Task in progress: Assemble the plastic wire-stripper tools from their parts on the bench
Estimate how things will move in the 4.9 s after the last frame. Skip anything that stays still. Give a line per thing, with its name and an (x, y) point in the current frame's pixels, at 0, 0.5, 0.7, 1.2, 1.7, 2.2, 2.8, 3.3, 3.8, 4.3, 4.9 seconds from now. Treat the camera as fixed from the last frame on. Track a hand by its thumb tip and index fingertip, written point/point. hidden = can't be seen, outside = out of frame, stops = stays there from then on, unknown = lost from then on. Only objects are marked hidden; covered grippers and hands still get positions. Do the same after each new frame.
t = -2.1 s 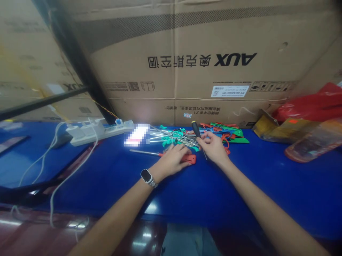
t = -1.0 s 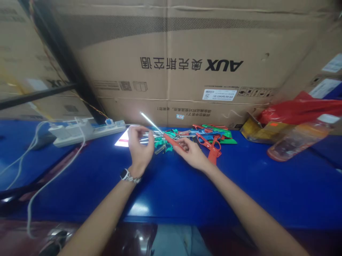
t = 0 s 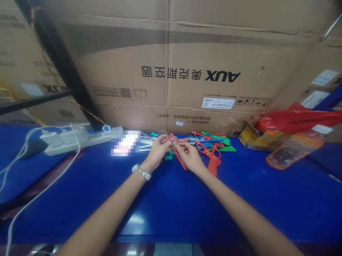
red plastic handle half-shell: (177, 152) (172, 153) (167, 155) (158, 160) (162, 161) (159, 162) (174, 155) (174, 148) (174, 157) (176, 150) (208, 142)
red plastic handle cover half: (179, 149) (179, 133) (178, 132) (177, 135) (183, 132) (186, 133) (180, 136) (176, 144) (182, 136) (177, 147) (210, 139)
left hand: (175, 141)/(172, 136) (166, 137)/(167, 135) (164, 136)/(164, 134) (179, 134)/(176, 137) (180, 133)/(176, 138) (175, 132)/(173, 136) (170, 132)/(172, 132) (165, 138)/(168, 134) (163, 137)/(165, 135) (165, 139)/(171, 138) (191, 136)/(194, 134)
right hand: (176, 145)/(175, 147) (178, 134)/(176, 138) (178, 134)/(176, 140) (179, 139)/(173, 137) (185, 135)/(179, 134) (186, 135)/(182, 135) (180, 141)/(178, 139) (171, 153)/(173, 151) (177, 143)/(178, 141) (177, 152)/(176, 147) (207, 147)/(206, 136)

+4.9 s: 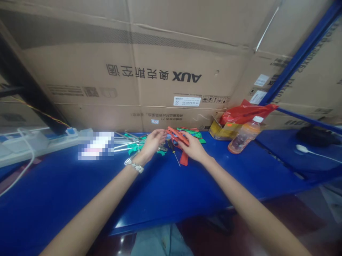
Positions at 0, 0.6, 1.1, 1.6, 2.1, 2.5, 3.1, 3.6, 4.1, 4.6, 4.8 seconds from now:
black and yellow screwdriver: (173, 151) (173, 151) (173, 151) (173, 151) (173, 151) (173, 151) (173, 151) (171, 147) (157, 135) (157, 141) (156, 142)
red plastic handle half-shell: (177, 137) (184, 131) (183, 134) hidden hidden hidden hidden hidden hidden hidden hidden
red plastic handle cover half: (178, 134) (185, 129) (184, 133) hidden hidden hidden hidden hidden hidden hidden hidden
red plastic tool with metal rod: hidden hidden hidden (150, 129) (160, 127) (160, 146) (152, 163) (150, 164) (144, 163) stops
left hand: (164, 133)/(166, 131) (174, 142)/(181, 137) (148, 152)/(154, 148) (151, 152)/(153, 151) (152, 150)/(153, 147) (143, 143)/(145, 144) (148, 156)/(151, 157) (158, 167)/(157, 162) (153, 167)/(150, 160) stops
right hand: (179, 142)/(178, 132) (180, 136)/(180, 127) (153, 138)/(152, 136) (154, 133)/(153, 128) (160, 130)/(163, 128) (161, 150)/(164, 150) (153, 166)/(154, 158) (172, 151)/(175, 149) (153, 137)/(161, 138) (152, 146)/(155, 142) (152, 148)/(154, 143)

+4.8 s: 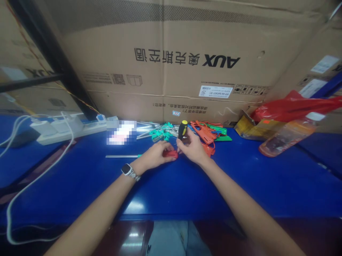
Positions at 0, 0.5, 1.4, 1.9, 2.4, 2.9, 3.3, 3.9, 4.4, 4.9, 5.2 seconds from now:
black and yellow screwdriver: (182, 134) (184, 133) (181, 135) (177, 131) (180, 131) (181, 130) (178, 130) (178, 129) (178, 129) (176, 129) (178, 131)
left hand: (175, 158)/(172, 154) (176, 159)/(173, 154) (178, 147)/(182, 147) (180, 146)/(176, 150) (179, 145)/(182, 147) (179, 144)/(176, 148) (180, 158)/(174, 147) (175, 157)/(172, 153) stops
right hand: (176, 140)/(177, 135) (172, 137)/(180, 137) (172, 138)/(175, 134) (170, 136)/(176, 133) (174, 136)/(172, 133) (171, 132)/(181, 133) (172, 134)/(173, 133) (173, 134)/(175, 133) (171, 134)/(174, 136) (170, 133)/(177, 135) (173, 135)/(173, 138)

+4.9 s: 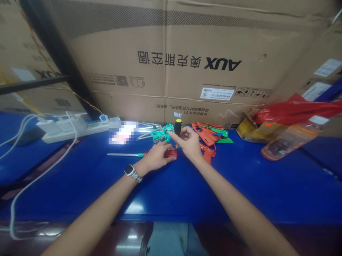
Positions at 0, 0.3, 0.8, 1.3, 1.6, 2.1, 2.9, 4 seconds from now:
left hand: (176, 158)/(174, 154) (176, 158)/(174, 154) (176, 158)/(174, 154) (176, 158)/(173, 154) (178, 153)/(177, 144) (181, 134)/(179, 129) (184, 136)/(178, 132) (174, 160)/(172, 156)
right hand: (171, 134)/(178, 136) (174, 136)/(174, 139) (173, 136)/(173, 140) (174, 140)/(177, 139) (174, 142)/(173, 140) (175, 144)/(174, 142) (173, 145)/(175, 144) (173, 145)/(177, 147)

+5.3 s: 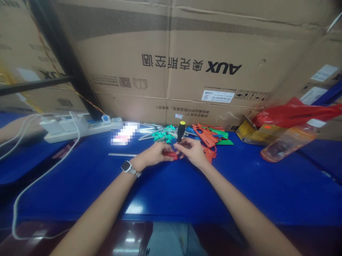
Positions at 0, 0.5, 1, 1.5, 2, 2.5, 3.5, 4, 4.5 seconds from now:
black and yellow screwdriver: (180, 134) (188, 129) (190, 141) stops
red plastic tool with metal rod: (167, 155) (167, 155) (170, 157) (170, 157) (169, 158) (165, 157) (170, 144) (168, 148) (164, 160)
left hand: (175, 160)/(173, 156) (177, 157)/(176, 153) (177, 153)/(176, 156) (177, 153)/(175, 156) (178, 152)/(177, 154) (171, 141)/(173, 143) (159, 124)/(162, 129) (163, 132)/(169, 136) (172, 127)/(171, 138)
right hand: (174, 145)/(178, 146) (181, 138)/(181, 143) (190, 147)/(191, 152) (181, 153)/(183, 148) (174, 162)/(177, 156) (174, 163)/(177, 156) (172, 150)/(177, 151) (167, 156)/(172, 159) (164, 159)/(166, 160)

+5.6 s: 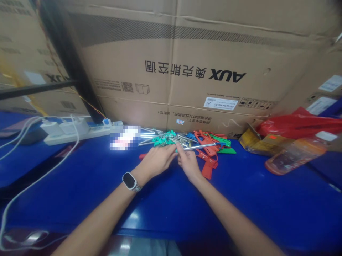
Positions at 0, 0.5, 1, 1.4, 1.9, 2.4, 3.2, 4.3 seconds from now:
red plastic tool with metal rod: (156, 154) (158, 164) (155, 160) (151, 159) (157, 161) (165, 156) (166, 164) (168, 157)
left hand: (176, 154)/(175, 155) (179, 157)/(176, 159) (178, 155)/(175, 157) (174, 155)/(168, 159) (177, 158)/(173, 159) (177, 156)/(171, 158) (184, 157)/(184, 161) (180, 157)/(179, 157)
right hand: (177, 144)/(182, 159) (181, 145)/(185, 158) (185, 143)/(187, 156) (183, 144)/(182, 158) (184, 145)/(183, 159) (189, 141)/(190, 154) (180, 143)/(185, 156) (175, 142)/(176, 155)

